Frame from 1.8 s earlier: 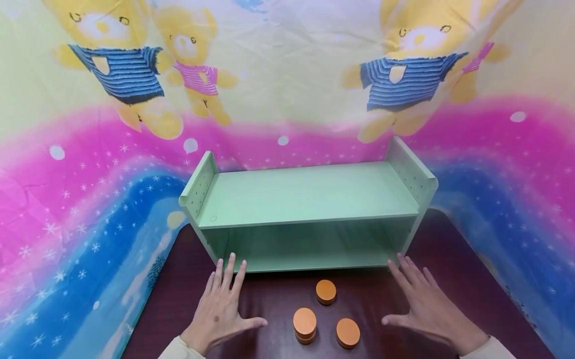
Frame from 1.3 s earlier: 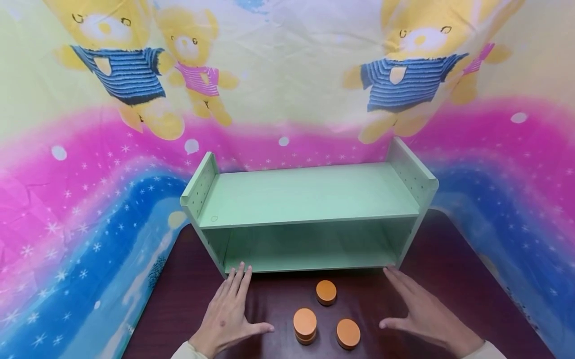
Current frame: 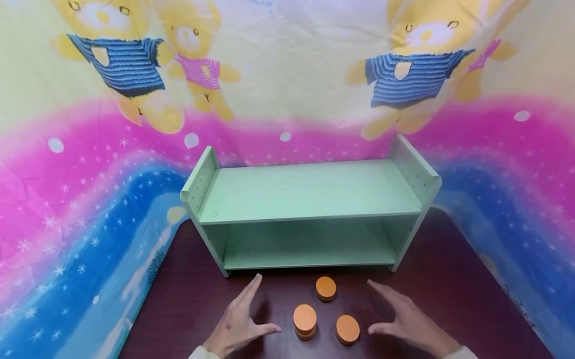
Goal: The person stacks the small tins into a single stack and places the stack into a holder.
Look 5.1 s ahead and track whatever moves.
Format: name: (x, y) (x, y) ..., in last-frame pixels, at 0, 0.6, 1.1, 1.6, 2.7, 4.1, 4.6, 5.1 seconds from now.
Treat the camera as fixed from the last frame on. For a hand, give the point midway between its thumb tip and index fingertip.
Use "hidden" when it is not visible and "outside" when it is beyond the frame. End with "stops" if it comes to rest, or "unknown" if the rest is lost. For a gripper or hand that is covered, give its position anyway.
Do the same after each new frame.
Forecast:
left hand: (273, 300) (282, 309) (290, 315) (298, 319) (306, 319) stops
right hand: (371, 305) (365, 312) (361, 317) (356, 320) (350, 323) (346, 326) (344, 322) (345, 319)

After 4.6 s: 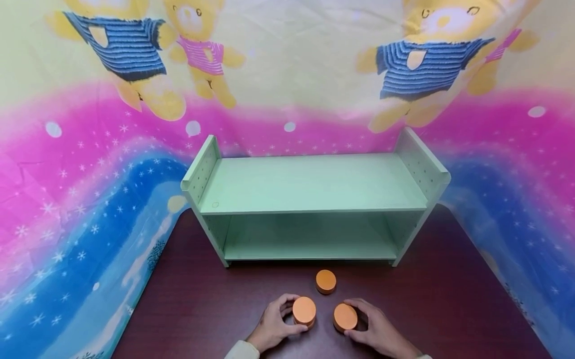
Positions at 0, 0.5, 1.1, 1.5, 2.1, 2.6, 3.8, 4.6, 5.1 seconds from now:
round orange tin: (345, 318) (346, 315) (343, 310) (340, 309) (337, 308) (335, 306) (324, 304) (315, 305) (309, 305)
right hand: (344, 316) (346, 314) (343, 309) (339, 309) (337, 306) (334, 305) (323, 304) (313, 304) (308, 304)

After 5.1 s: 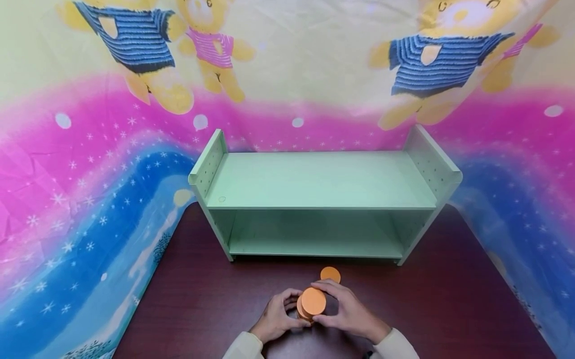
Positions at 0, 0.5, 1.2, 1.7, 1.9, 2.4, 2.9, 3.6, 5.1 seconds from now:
right hand: (313, 302) (309, 301) (308, 300) (309, 299) (310, 298) (316, 300) (324, 300) (332, 298) (333, 283)

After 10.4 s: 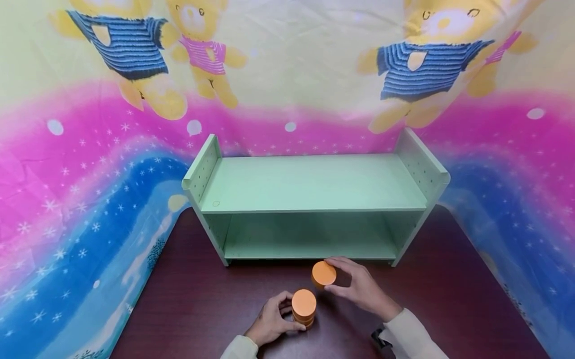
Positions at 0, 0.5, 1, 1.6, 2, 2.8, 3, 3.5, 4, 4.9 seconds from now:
round orange tin: (323, 275) (321, 278) (316, 283) (311, 291) (306, 295) stops
right hand: (327, 274) (325, 277) (320, 284) (313, 291) (309, 295) (307, 296) (307, 296) (316, 300) (315, 308) (308, 312)

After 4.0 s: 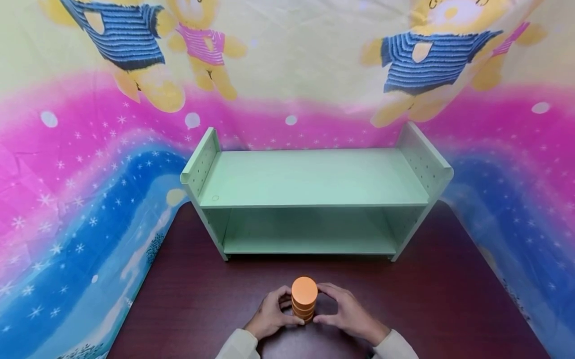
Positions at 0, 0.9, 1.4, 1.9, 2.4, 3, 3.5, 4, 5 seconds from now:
stack of two orange tins: (304, 317) (304, 317) (303, 317) (303, 317) (305, 314) (307, 311) (310, 307) (312, 299) (314, 289)
round orange tin: (304, 309) (304, 309) (305, 309) (307, 310) (308, 307) (311, 304) (314, 299) (317, 293) (321, 281)
round orange tin: (305, 291) (305, 291) (305, 292) (305, 292) (307, 289) (310, 284) (312, 280) (314, 271) (318, 257)
left hand: (305, 311) (305, 312) (306, 313) (306, 312) (307, 310) (309, 306) (312, 302) (314, 296) (317, 285)
right hand: (315, 303) (308, 308) (306, 311) (305, 311) (306, 308) (309, 305) (311, 301) (313, 295) (315, 284)

